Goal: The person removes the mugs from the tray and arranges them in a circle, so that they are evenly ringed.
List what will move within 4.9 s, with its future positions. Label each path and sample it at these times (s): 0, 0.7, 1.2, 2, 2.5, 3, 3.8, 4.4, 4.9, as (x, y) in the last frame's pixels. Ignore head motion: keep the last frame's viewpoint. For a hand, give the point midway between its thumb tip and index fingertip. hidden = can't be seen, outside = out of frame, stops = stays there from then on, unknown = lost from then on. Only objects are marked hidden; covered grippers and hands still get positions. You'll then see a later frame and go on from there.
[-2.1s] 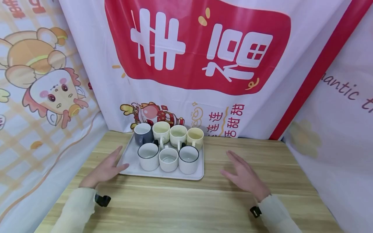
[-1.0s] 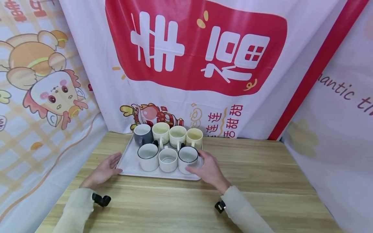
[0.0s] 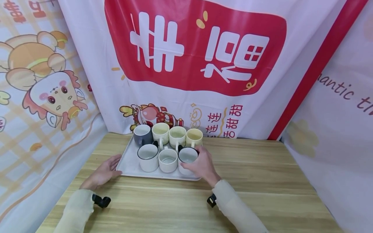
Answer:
white mug with black rim and handle: (188, 161) (198, 162) (212, 158) (218, 158) stops
right hand: (184, 157) (195, 158) (209, 154) (216, 154) (218, 150) (202, 148) (172, 158) (165, 160) (167, 161)

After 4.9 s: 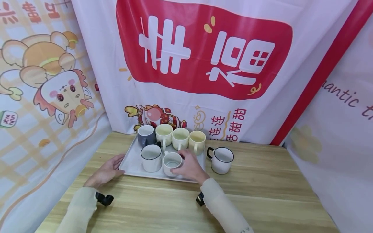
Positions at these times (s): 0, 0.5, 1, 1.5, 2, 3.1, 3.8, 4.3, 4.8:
short white mug: (172, 164) (171, 166) (179, 163) (205, 149) (238, 143) (240, 154) stops
right hand: (170, 162) (168, 163) (176, 161) (200, 147) (233, 140) (236, 152) (234, 154) (234, 154) (235, 144)

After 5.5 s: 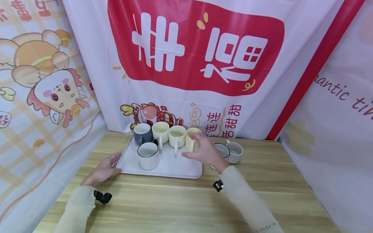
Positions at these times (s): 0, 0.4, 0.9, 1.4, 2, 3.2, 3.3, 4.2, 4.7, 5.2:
white mug with black rim and handle: (148, 156) (148, 156) (148, 156) (148, 156) (149, 158) (195, 167) (201, 169) (253, 168) (253, 160) (252, 159)
right hand: (183, 144) (160, 149) (150, 151) (146, 151) (146, 152) (192, 162) (198, 164) (251, 163) (251, 155) (250, 154)

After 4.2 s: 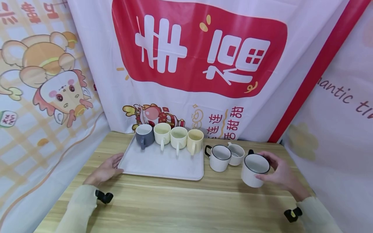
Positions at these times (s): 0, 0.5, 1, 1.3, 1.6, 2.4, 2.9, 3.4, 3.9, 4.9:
white mug with black rim and handle: (255, 170) (255, 162) (253, 161) (254, 159) stops
yellow mug: (195, 140) (195, 140) (195, 140) (195, 140) (195, 140) (195, 140) (195, 140) (195, 140) (195, 141) (190, 158)
right hand: (253, 165) (253, 157) (251, 156) (252, 154) (252, 152) (230, 142) (198, 149) (188, 150) (189, 146) (195, 159)

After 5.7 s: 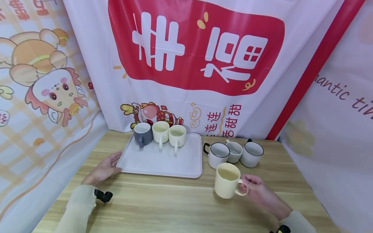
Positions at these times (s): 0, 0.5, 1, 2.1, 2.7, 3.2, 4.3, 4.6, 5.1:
yellow mug: (227, 181) (259, 179) (265, 180) (266, 170) stops
right hand: (240, 183) (272, 183) (279, 183) (277, 170) (279, 164) (258, 148) (179, 145) (173, 147) (170, 148)

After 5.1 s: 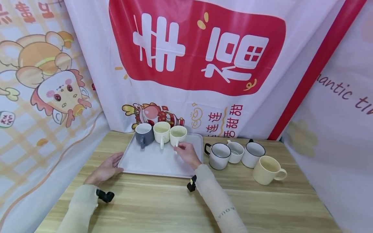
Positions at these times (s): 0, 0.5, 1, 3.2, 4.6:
pale cream mug: (178, 136) (177, 143) (182, 156) (262, 186) (253, 189)
right hand: (172, 148) (175, 151) (187, 164) (276, 202) (211, 156)

